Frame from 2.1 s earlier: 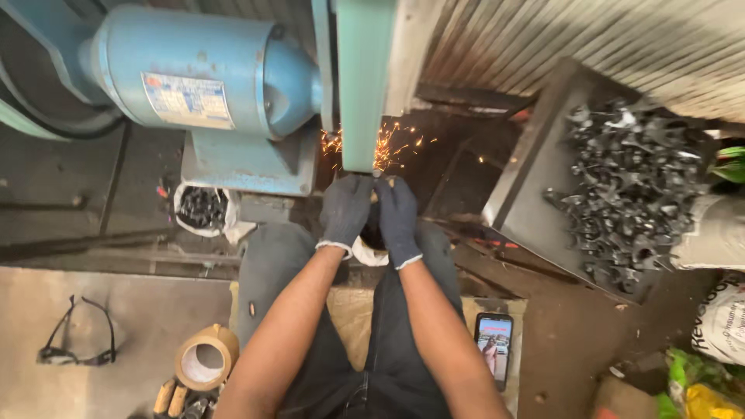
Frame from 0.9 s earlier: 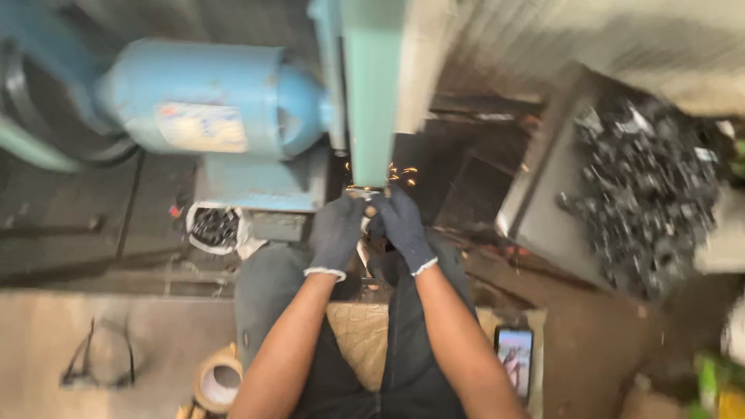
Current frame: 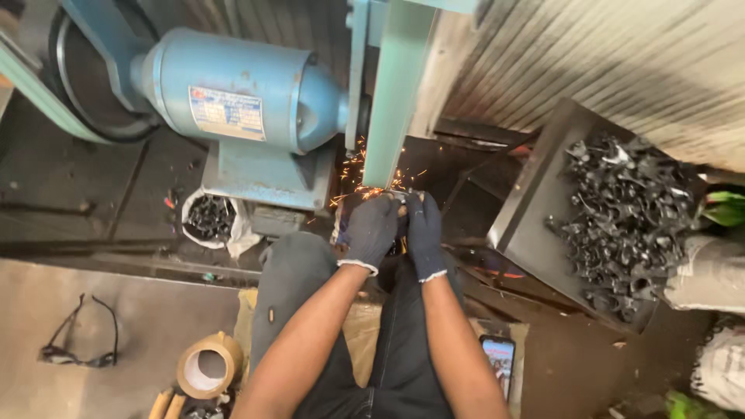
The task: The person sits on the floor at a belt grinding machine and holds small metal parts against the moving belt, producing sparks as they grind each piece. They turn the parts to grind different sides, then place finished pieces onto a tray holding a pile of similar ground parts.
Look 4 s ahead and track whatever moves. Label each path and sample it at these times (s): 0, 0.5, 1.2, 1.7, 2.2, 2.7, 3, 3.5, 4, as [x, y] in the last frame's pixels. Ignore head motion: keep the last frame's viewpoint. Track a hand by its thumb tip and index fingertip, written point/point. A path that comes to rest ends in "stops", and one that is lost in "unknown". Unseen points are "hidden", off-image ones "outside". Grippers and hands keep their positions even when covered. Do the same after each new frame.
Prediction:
small metal part: [396, 197] [377, 236] [375, 194] [375, 198] [381, 225] [377, 196] [391, 211] [402, 203] [403, 196]
left hand: [390, 207]/[385, 209] [372, 217]/[377, 223] [375, 224]/[367, 210] [365, 209]/[366, 210] [381, 213]/[384, 224] [373, 212]/[381, 211] [377, 217]/[379, 218] [391, 215]/[391, 208] [384, 205]/[388, 206]
right hand: [413, 195]/[407, 193] [370, 254]/[374, 221] [371, 201]/[365, 195] [370, 211]/[365, 201] [375, 242]/[372, 213] [373, 207]/[370, 191] [381, 227]/[391, 196] [393, 202]/[401, 188] [404, 201]/[403, 189]

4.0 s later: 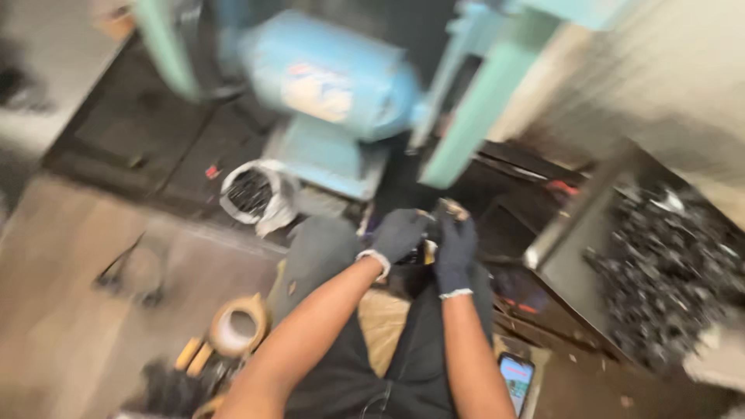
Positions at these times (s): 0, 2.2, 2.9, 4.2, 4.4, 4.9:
small metal part: [445, 211] hidden [440, 249] [427, 197] [460, 211] [427, 194]
left hand: [425, 216]/[428, 218] [437, 234]/[428, 208] [428, 267]/[434, 252] [421, 196]/[416, 199] [439, 206]/[433, 207] [421, 202]/[413, 208]
right hand: [446, 216]/[447, 204] [339, 243]/[339, 229] [444, 262]/[444, 259] [434, 201]/[431, 197] [458, 220]/[458, 216] [436, 200]/[432, 197]

